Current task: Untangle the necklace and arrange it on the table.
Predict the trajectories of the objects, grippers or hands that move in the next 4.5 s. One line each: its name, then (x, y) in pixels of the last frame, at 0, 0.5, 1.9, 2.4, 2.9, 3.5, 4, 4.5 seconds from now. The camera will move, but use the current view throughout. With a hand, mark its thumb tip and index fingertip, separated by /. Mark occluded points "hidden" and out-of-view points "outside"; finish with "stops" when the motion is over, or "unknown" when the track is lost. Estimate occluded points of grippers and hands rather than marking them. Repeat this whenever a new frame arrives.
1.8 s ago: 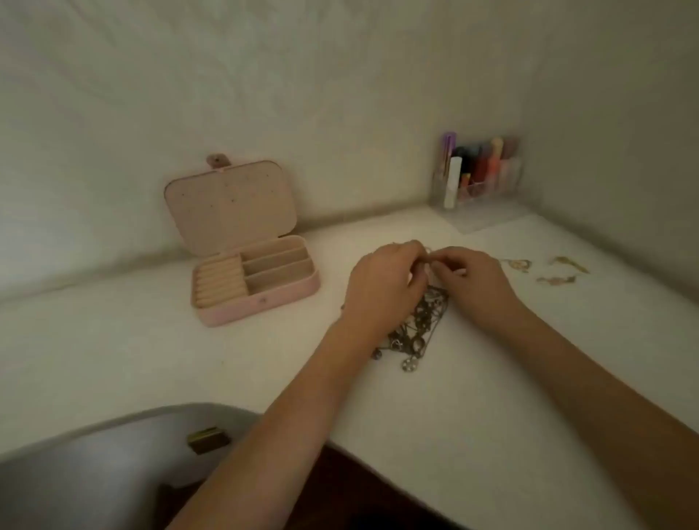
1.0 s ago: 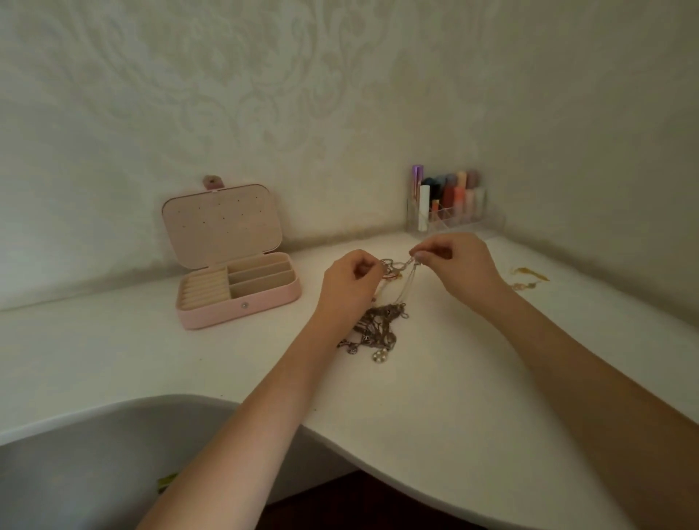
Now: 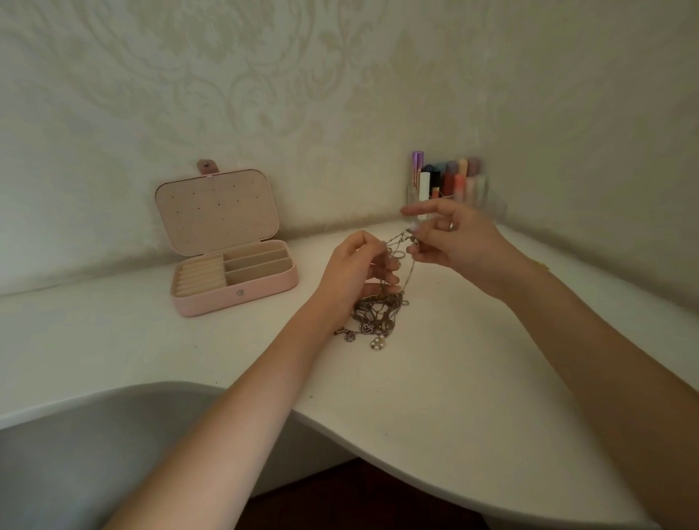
tangled bunch of necklaces: (376, 314) (376, 313) (379, 314) (370, 298) (369, 286) (356, 284) (353, 298) (358, 295)
silver double-strand necklace: hidden hidden (422, 236) (434, 254) (449, 248) (426, 243) (426, 252) (449, 244)
left hand: (384, 246)/(384, 254) (385, 247)/(379, 265) (408, 251)/(418, 260) (364, 239)/(354, 251) (345, 213)/(369, 262) (327, 205)/(335, 262) (356, 230)/(345, 247) (358, 250)/(339, 255)
right hand: (406, 228)/(399, 212) (401, 230)/(391, 214) (424, 201)/(415, 182) (474, 185)/(475, 169) (485, 183)/(488, 172) (461, 228)/(443, 245) (459, 212)/(482, 219) (494, 196)/(523, 215)

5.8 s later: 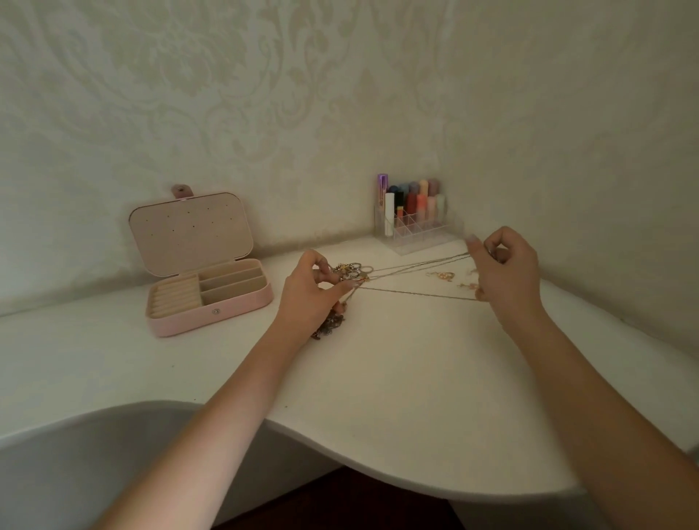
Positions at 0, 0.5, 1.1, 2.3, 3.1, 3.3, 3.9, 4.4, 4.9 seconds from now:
tangled bunch of necklaces: (332, 317) (333, 320) (336, 321) (320, 335) (321, 330) (321, 329) (319, 325) (319, 327) (325, 330)
silver double-strand necklace: (426, 273) (429, 292) (432, 295) (459, 300) (450, 311) (451, 318) (471, 311) (410, 303) (405, 306)
left hand: (354, 280)/(328, 273) (343, 278)/(350, 281) (358, 296)/(357, 292) (353, 279)/(317, 295) (322, 262)/(340, 266) (324, 258)/(337, 270) (308, 243)/(322, 252) (295, 254)/(307, 259) (331, 280)/(332, 282)
right hand: (471, 234)/(491, 256) (486, 256)/(505, 275) (488, 254)/(506, 275) (532, 272)/(536, 278) (517, 297)/(512, 291) (508, 300)/(510, 293) (371, 297)/(372, 299) (408, 246)/(397, 254) (381, 277)/(378, 289)

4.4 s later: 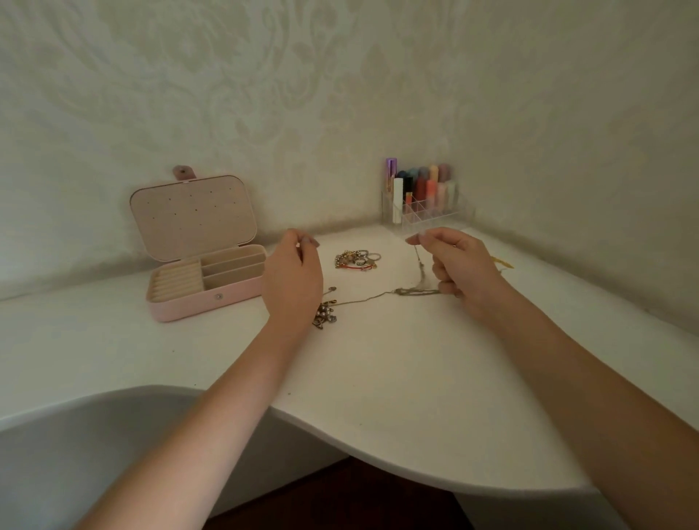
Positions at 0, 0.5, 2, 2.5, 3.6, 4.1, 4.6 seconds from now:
tangled bunch of necklaces: (324, 314) (331, 318) (302, 307) stops
silver double-strand necklace: (421, 291) (415, 293) (464, 263) (466, 271) (482, 286) (476, 283) (480, 291)
left hand: (300, 238)/(313, 244) (337, 266)/(338, 268) (457, 263)/(457, 275) (442, 274)/(431, 283) (416, 287)/(416, 271) (404, 286)/(408, 275) (404, 286)/(415, 285)
right hand: (419, 230)/(408, 239) (390, 262)/(387, 275) (479, 252)/(468, 250) (508, 245)/(501, 248) (568, 259)/(560, 252) (573, 263)/(573, 253) (558, 271)/(560, 271)

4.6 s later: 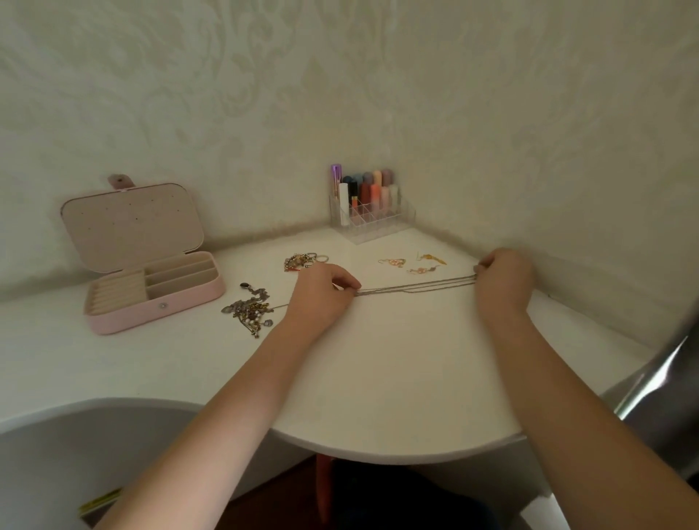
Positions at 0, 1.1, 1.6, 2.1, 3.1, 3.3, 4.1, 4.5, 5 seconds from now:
tangled bunch of necklaces: (250, 311) (266, 306) (254, 299) (243, 301) (260, 292) (260, 294) (239, 304) (229, 310) (229, 310)
necklace with dark oval pendant: (247, 287) hidden hidden (265, 266) (308, 238) (306, 237) (346, 267) (320, 258) (333, 240)
left hand: (347, 286)/(357, 284) (268, 305)/(278, 279) (239, 302)/(244, 301) (224, 297)/(238, 283) (273, 259)/(273, 276) (269, 255)/(266, 272) (276, 283)/(275, 265) (305, 245)/(326, 260) (288, 243)/(290, 268)
right hand: (483, 266)/(485, 265) (343, 260)/(325, 247) (247, 278)/(240, 271) (266, 241)/(264, 227) (348, 201)/(344, 190) (341, 197)/(333, 188) (327, 201)/(318, 192) (315, 198)/(307, 188) (375, 195)/(375, 184)

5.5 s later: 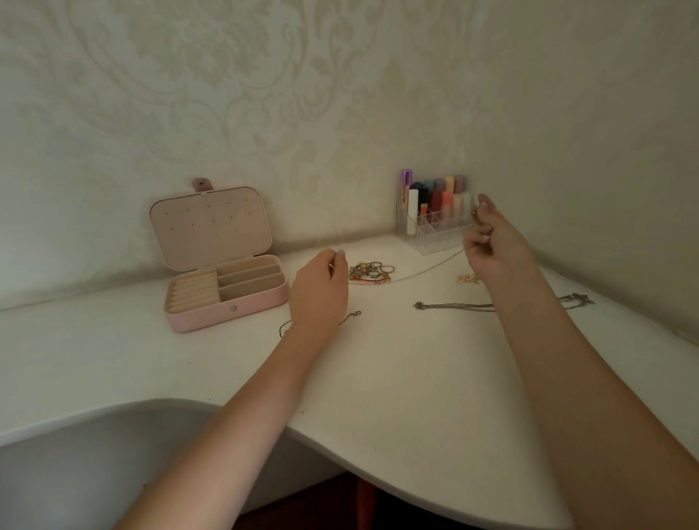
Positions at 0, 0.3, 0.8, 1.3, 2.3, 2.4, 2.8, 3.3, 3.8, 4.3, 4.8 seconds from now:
silver double-strand necklace: (484, 307) (484, 307) (484, 307) (484, 307) (484, 307) (484, 307) (484, 307) (484, 307) (501, 301) (502, 302) (505, 306)
necklace with dark oval pendant: (415, 271) (436, 286) (409, 282) (383, 267) (508, 304) (528, 316) (531, 340) (534, 342) (513, 327) (511, 324) (514, 329)
left hand: (335, 249)/(338, 275) (366, 259)/(361, 239) (371, 252)/(402, 274) (399, 275)/(398, 259) (430, 307)/(431, 299) (440, 313)/(446, 305) (437, 320)/(444, 322) (476, 361)/(472, 315) (462, 321)/(440, 286) (458, 316)/(440, 287) (412, 293)/(414, 255)
right hand: (474, 208)/(476, 198) (412, 218)/(406, 209) (383, 216)/(375, 206) (373, 216)/(364, 206) (556, 278)/(558, 263) (584, 295)/(582, 285) (597, 308)/(593, 304) (581, 302)/(588, 301) (546, 294)/(555, 277) (548, 292)/(563, 283) (534, 276)/(528, 273)

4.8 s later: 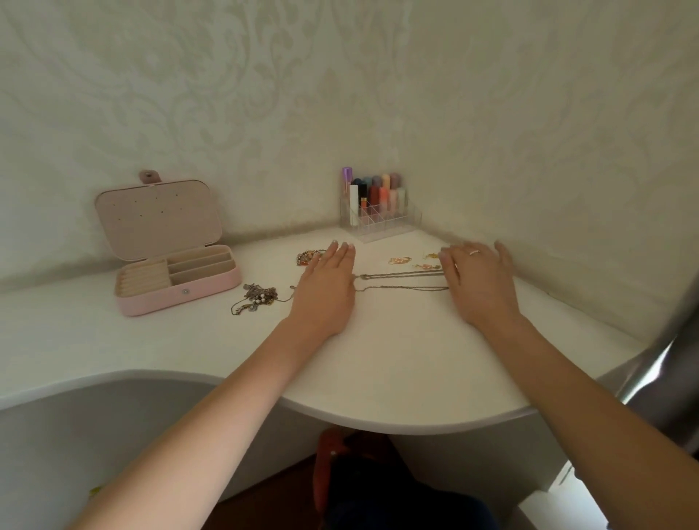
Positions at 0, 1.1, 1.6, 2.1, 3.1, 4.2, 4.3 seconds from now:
tangled bunch of necklaces: (257, 296) (281, 284) (267, 287) (281, 290) (279, 294) (222, 310) (222, 310)
thin gold chain with charms: hidden hidden (299, 259) (294, 266) (298, 262) (331, 280) (329, 280)
left hand: (350, 271)/(352, 239) (279, 256)/(285, 271) (258, 258)/(257, 275) (289, 264)/(293, 266) (271, 260)/(274, 265) (304, 285)/(301, 286) (313, 302)/(311, 301)
right hand: (446, 253)/(445, 253) (289, 264)/(286, 262) (304, 244)/(297, 247) (290, 247)/(284, 246) (297, 245)/(290, 242) (321, 226)/(318, 221) (319, 222)/(313, 217)

